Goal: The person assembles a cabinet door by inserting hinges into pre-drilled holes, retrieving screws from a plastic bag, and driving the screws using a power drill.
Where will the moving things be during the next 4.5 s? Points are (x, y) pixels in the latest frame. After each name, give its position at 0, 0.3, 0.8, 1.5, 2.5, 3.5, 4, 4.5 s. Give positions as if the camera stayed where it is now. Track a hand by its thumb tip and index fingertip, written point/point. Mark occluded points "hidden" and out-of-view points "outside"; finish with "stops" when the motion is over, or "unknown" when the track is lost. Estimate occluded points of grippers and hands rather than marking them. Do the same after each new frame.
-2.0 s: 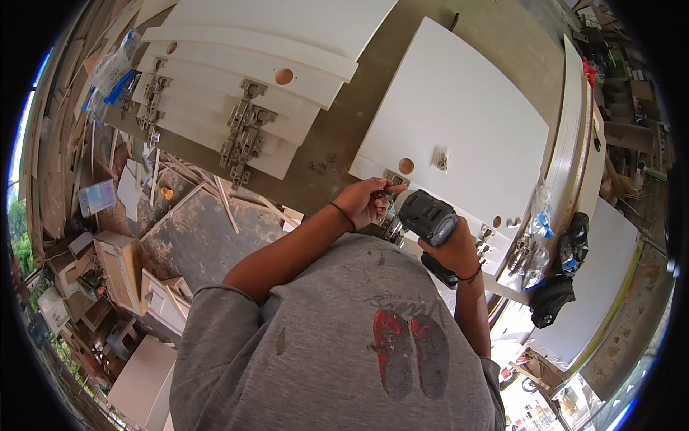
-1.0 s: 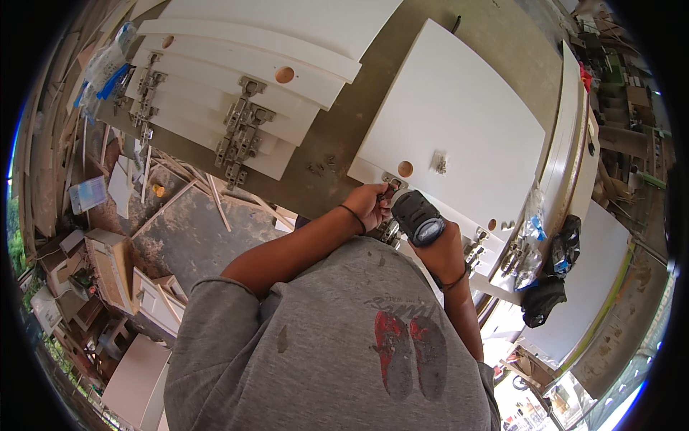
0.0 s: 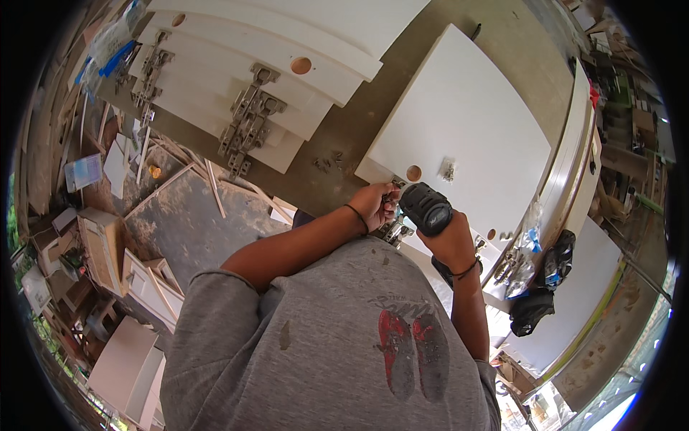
black cordless drill: (426, 210) (426, 201) (426, 195) (418, 206) (520, 288) (505, 323) (556, 272) (553, 250)
small white packet: (506, 236) (506, 236) (506, 236) (506, 236) (506, 236) (519, 266) (543, 292) (574, 332)
left hand: (392, 186)/(395, 192) (375, 183)/(383, 189) (367, 179)/(375, 185) (359, 178)/(363, 181) (435, 172)/(421, 143) (504, 259)/(501, 249) (552, 394)/(559, 375) (559, 325)/(558, 297)
right hand: (420, 228)/(427, 215) (421, 219)/(429, 207) (424, 214)/(429, 201) (415, 223)/(424, 212) (505, 286)/(516, 276) (495, 318)/(504, 313) (556, 260)/(559, 262) (551, 238)/(555, 239)

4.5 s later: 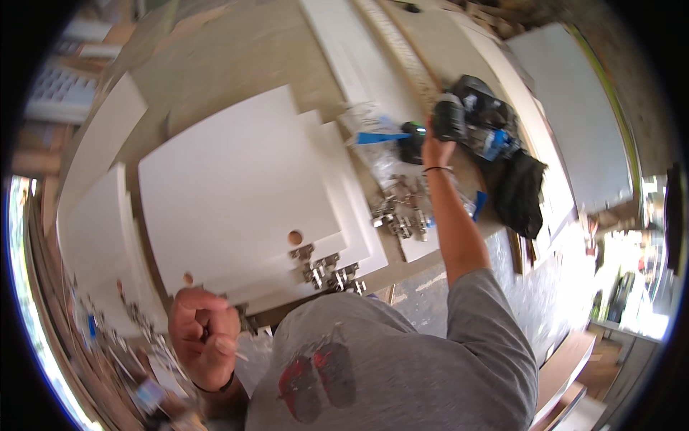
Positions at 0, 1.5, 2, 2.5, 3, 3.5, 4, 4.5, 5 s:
clear hinge bag with blue header: (493, 143) (493, 143) (490, 138) (493, 131) (499, 180) (245, 327) (251, 305) (258, 329) (254, 326)
small white packet: (237, 354) (223, 283) (233, 285) (216, 306) hidden hidden hidden hidden hidden
left hand: (226, 350)/(213, 305) (204, 279)/(212, 273) (218, 279)/(224, 275) (209, 297)/(218, 296) (256, 283)/(268, 279) (250, 253)/(275, 231) (240, 252)/(263, 231) (249, 263)/(279, 268) (245, 271)/(260, 284)
right hand: (426, 120)/(435, 113) (483, 184)/(483, 183) (485, 142)/(490, 141) (506, 129)/(503, 130) (524, 137)/(518, 131) (330, 322)/(317, 321) (320, 285)/(312, 270) (328, 284)/(316, 277) (326, 272)/(325, 275)

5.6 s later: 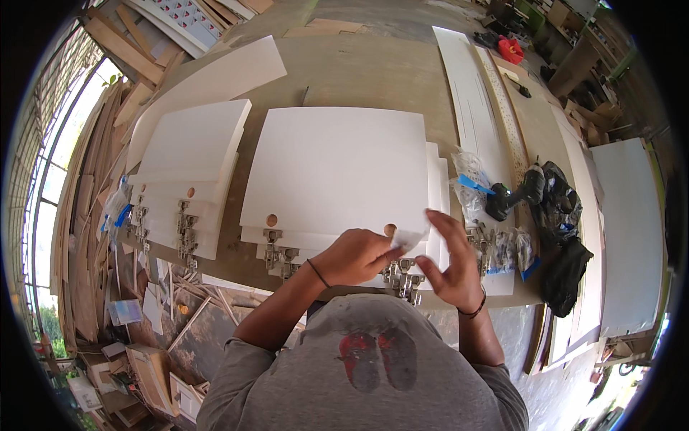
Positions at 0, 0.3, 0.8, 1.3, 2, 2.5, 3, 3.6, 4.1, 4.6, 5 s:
clear hinge bag with blue header: (403, 242) hidden hidden hidden (399, 294) (400, 303) (390, 288) (389, 291) (429, 231) (506, 239) (490, 228)
left hand: (394, 254)/(391, 252) (401, 298)/(383, 299) (401, 297)/(392, 295) (404, 305)/(395, 302) (389, 301)/(387, 298) (368, 315)/(368, 312) (374, 299)/(375, 295) (371, 289)/(366, 287) (409, 236)/(402, 243) (506, 238)/(488, 239) (501, 216)/(484, 222)
right hand: (421, 256)/(432, 218) (403, 296)/(403, 281) (413, 287)/(419, 284) (410, 283)/(416, 292) (417, 273)/(421, 286) (467, 261)/(465, 277) (417, 293)/(414, 286) (409, 294)/(405, 282) (446, 252)/(435, 233) (498, 247)/(489, 233) (484, 253)/(486, 236)

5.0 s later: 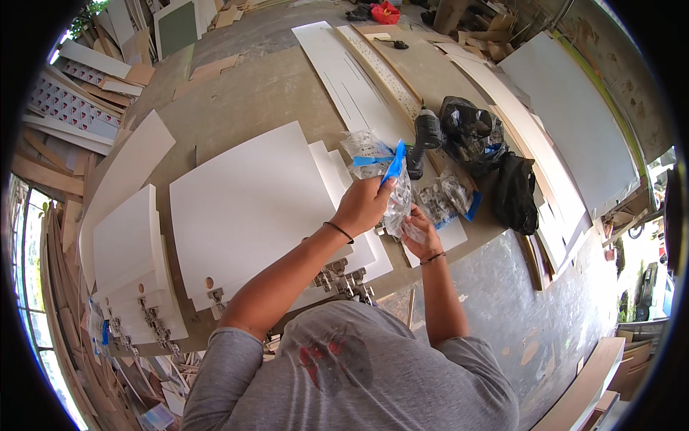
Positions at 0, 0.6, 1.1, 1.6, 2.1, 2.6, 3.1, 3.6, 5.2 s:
clear hinge bag with blue header: (397, 194) (404, 202) (392, 192) (378, 196) (374, 180) (377, 189) (373, 196) (343, 193) (388, 171)
metal cabinet hinge: hidden hidden (431, 204) (429, 214) (401, 238) (404, 254) (388, 255) (361, 267) (418, 210)
left hand: (393, 180)/(384, 194) (402, 195)/(390, 208) (388, 189)/(380, 204) (380, 188)/(375, 200) (365, 171)/(372, 185) (359, 174)/(365, 192) (344, 198)/(356, 208) (327, 192)/(346, 188) (368, 175)/(366, 198)
right hand: (409, 218)/(404, 201) (408, 212)/(407, 198) (432, 205)/(434, 197) (437, 216)/(433, 202) (408, 218)/(407, 224) (402, 215)/(388, 216) (397, 209)/(387, 209) (366, 224)/(360, 206) (425, 184)/(419, 185)

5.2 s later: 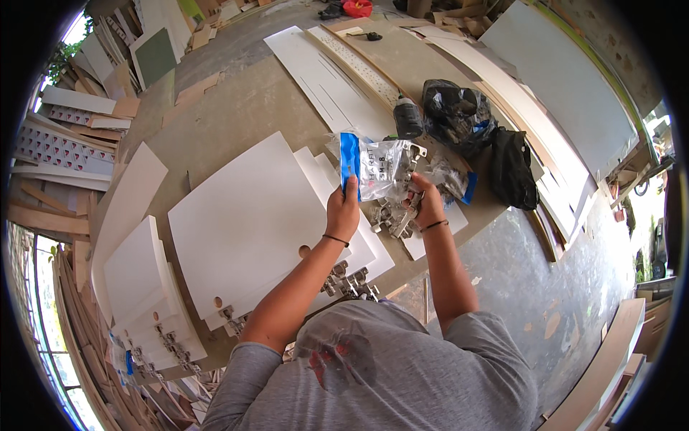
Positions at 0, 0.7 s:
clear hinge bag with blue header: (375, 168) (359, 166)
metal cabinet hinge: (412, 203) (429, 207)
metal cabinet hinge: (412, 159) (436, 169)
left hand: (353, 176)/(356, 198) (337, 171)/(341, 193)
right hand: (415, 175)/(410, 177) (435, 181)/(431, 183)

